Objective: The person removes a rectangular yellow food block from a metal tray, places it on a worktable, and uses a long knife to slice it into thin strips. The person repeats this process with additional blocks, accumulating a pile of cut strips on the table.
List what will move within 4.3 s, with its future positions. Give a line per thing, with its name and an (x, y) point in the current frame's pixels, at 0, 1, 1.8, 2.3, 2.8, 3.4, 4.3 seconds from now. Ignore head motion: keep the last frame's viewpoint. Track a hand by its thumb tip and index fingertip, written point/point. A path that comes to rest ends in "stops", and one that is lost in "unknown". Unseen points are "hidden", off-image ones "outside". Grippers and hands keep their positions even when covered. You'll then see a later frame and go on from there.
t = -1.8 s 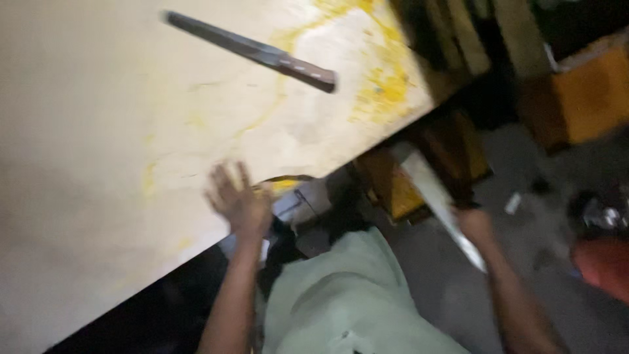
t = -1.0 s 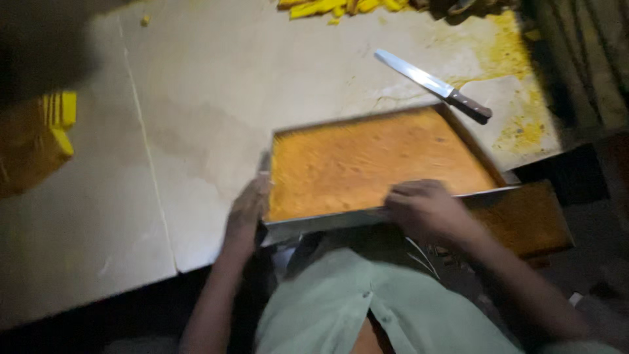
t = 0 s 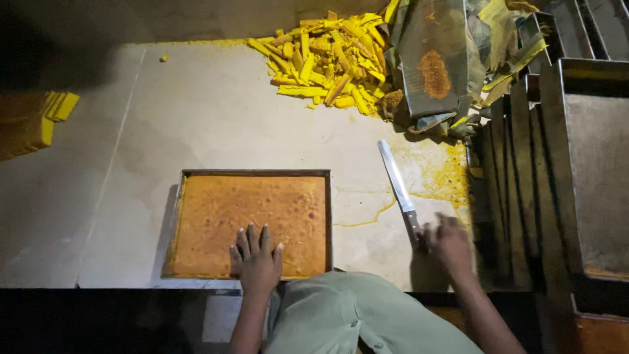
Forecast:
rectangular metal baking tray: (252, 224) (252, 224) (260, 222) (226, 233) (226, 233) (268, 223) (272, 227)
yellow sheet cake: (251, 225) (251, 225) (259, 223) (226, 233) (226, 233) (267, 225) (273, 228)
long knife with black handle: hidden (376, 198) (407, 203) (407, 203) (407, 203) (438, 207) (303, 160)
left hand: (282, 247)/(266, 226) (223, 181)/(220, 157) (209, 218)/(184, 207) (135, 287)/(96, 174) (158, 248)/(85, 136) (192, 208)/(179, 194) (211, 175)/(208, 173)
right hand: (431, 228)/(441, 214) (397, 240)/(409, 231) (354, 241)/(360, 227) outside/(583, 313) unknown

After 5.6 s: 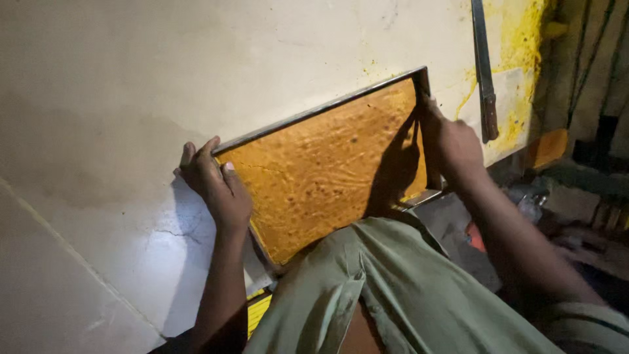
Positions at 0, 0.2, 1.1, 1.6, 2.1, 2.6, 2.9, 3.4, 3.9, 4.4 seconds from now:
rectangular metal baking tray: (329, 167) (330, 166) (336, 147) (333, 161) (337, 158) (342, 171) (345, 176) (341, 171) (314, 161) (327, 164)
yellow sheet cake: (326, 169) (327, 169) (333, 151) (332, 160) (334, 163) (336, 175) (339, 180) (338, 173) (314, 164) (329, 169)
long knife with black handle: (429, 113) (436, 141) (387, 217) (460, 194) (362, 199) (273, 216) (282, 233) (374, 218) (510, 75) (532, 33)
left hand: (227, 165)/(214, 141) (229, 168)/(214, 147) (235, 211)/(214, 211) (235, 208)/(218, 206) (259, 227)/(242, 219) (225, 174)/(215, 161) (230, 173)/(218, 154) (219, 172)/(216, 158) (202, 181)/(187, 173) (207, 215)/(200, 227)
right hand: (432, 136)/(428, 98) (448, 169)/(434, 126) (326, 272)/(310, 265) (432, 226)/(419, 216) (384, 237)/(361, 210) (263, 226)/(241, 195) (283, 258)/(270, 237) (379, 261)/(372, 228) (495, 88)/(501, 73) (415, 91)/(418, 91)

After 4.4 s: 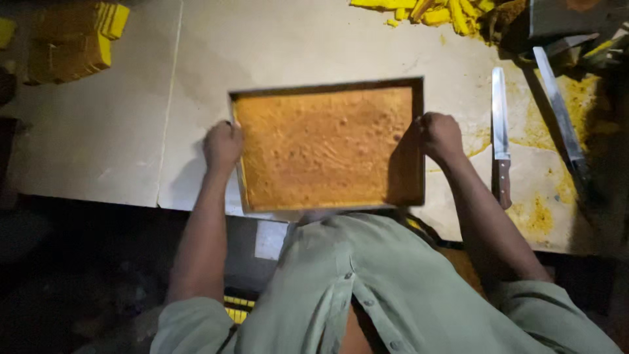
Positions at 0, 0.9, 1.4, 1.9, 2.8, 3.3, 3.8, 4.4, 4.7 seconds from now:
rectangular metal baking tray: (329, 146) (306, 137) (313, 141) (307, 130) outside hidden hidden hidden hidden
yellow sheet cake: (327, 148) hidden hidden hidden (303, 142) stops
greasy newspaper liner: hidden hidden hidden hidden (302, 141) (302, 141) (302, 141) (306, 138) (323, 152)
left hand: (237, 122)/(231, 133) (224, 133)/(230, 125) (231, 135)/(239, 129) (230, 124)/(230, 114) (516, 123)/(544, 88) (399, 205)/(402, 194) (297, 198)/(290, 187) (250, 106)/(246, 97) (252, 116)/(253, 113)
right hand: (414, 117)/(421, 122) (391, 145)/(392, 141) (391, 141)/(387, 141) (378, 133)/(391, 110) outside unknown

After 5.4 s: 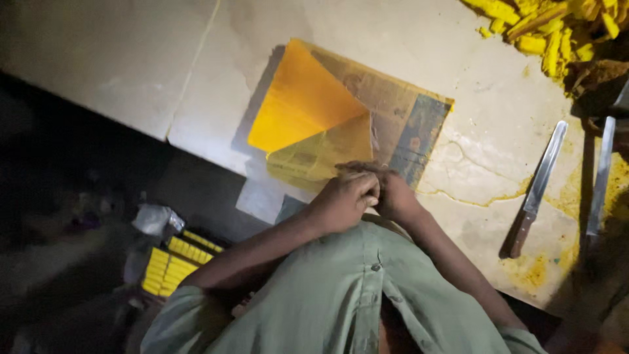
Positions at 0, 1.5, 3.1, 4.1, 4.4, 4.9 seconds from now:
yellow sheet cake: (344, 120) (344, 120) (344, 120) (361, 130) (386, 126) (377, 73)
greasy newspaper liner: (364, 138) (369, 120) hidden hidden hidden hidden
left hand: (376, 199)/(374, 193) (277, 61)/(283, 56) (318, 131)/(317, 111) (262, 129)/(286, 123) (301, 124)/(336, 123) (293, 115)/(282, 86)
right hand: (359, 195)/(351, 171) (435, 211)/(454, 199) (616, 101)/outside (439, 179)/(431, 183) (493, 162)/(459, 157) (390, 267)/(396, 257)

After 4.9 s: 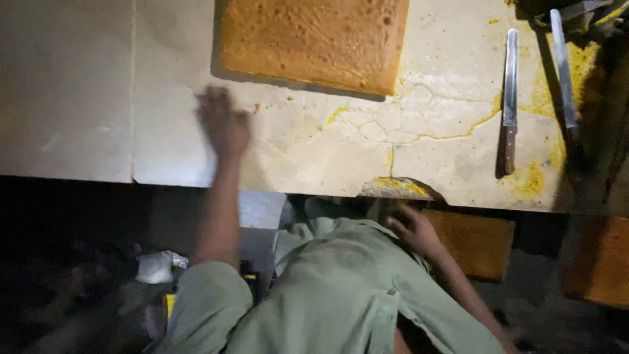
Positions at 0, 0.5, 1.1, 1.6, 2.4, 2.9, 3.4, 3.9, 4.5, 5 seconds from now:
yellow sheet cake: (313, 34) (313, 34) (316, 21) (308, 83) (306, 107) stops
long knife with brown wooden handle: (510, 102) (510, 102) (510, 102) (510, 102) (511, 106) (316, 84) (313, 84) (312, 88) (307, 116) (307, 153)
left hand: (246, 109)/(224, 84) (407, 204)/(410, 176) (220, 13)/outside (265, 35)/(258, 16) (239, 176)/(211, 135) (239, 162)/(220, 117) (256, 169)/(252, 115) (285, 164)/(292, 125) (286, 156)/(297, 118) (278, 170)/(285, 126)
right hand: (390, 222)/(393, 211) (377, 209)/(371, 198) (406, 36)/(420, 22) (356, 61)/(373, 45) (480, 152)/(493, 141) (307, 126)/(325, 116) (303, 123)/(320, 109) (300, 125)/(320, 113) (308, 163)/(319, 143) (306, 194)/(318, 178)

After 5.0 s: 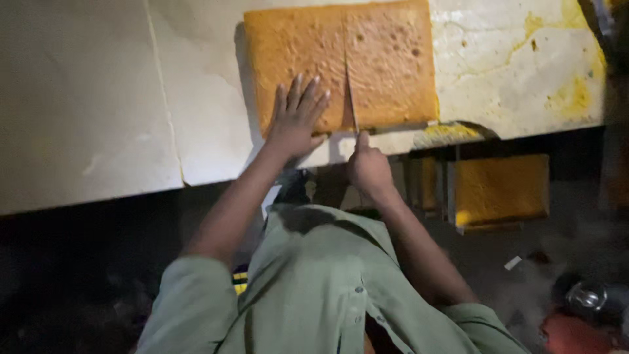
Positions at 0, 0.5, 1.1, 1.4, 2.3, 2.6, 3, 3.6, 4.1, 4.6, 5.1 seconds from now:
yellow sheet cake: (342, 69) (342, 69) (342, 69) (342, 69) (342, 69) (342, 69) (342, 69) (342, 69) (342, 69) (496, 18) (530, 25)
long knife with brown wooden handle: (353, 113) (290, 18) (292, 21) (299, 66) (397, 57) (396, 21) (396, 10) (404, 126) (417, 111) (465, 101) (437, 57)
cut strip of yellow cake: hidden hidden hidden hidden hidden hidden hidden hidden hidden (420, 40) (356, 69)
left hand: (322, 141)/(325, 91) (290, 143)/(280, 102) (291, 145)/(281, 100) (294, 131)/(281, 90) (290, 145)/(276, 98) (338, 146)/(335, 97) (379, 124)/(379, 81) (376, 124)/(381, 76) (308, 93)/(302, 62) (422, 71)/(430, 18) (314, 51)/(306, 22)
right hand: (355, 158)/(363, 140) (298, 84)/(308, 66) (300, 80)/(307, 61) (309, 110)/(312, 90) (386, 111)/(395, 91) (381, 82)/(394, 65) (377, 73)/(401, 48) (396, 155)/(402, 134) (401, 171)/(412, 153) (419, 156)/(435, 151) (413, 117)/(419, 100)

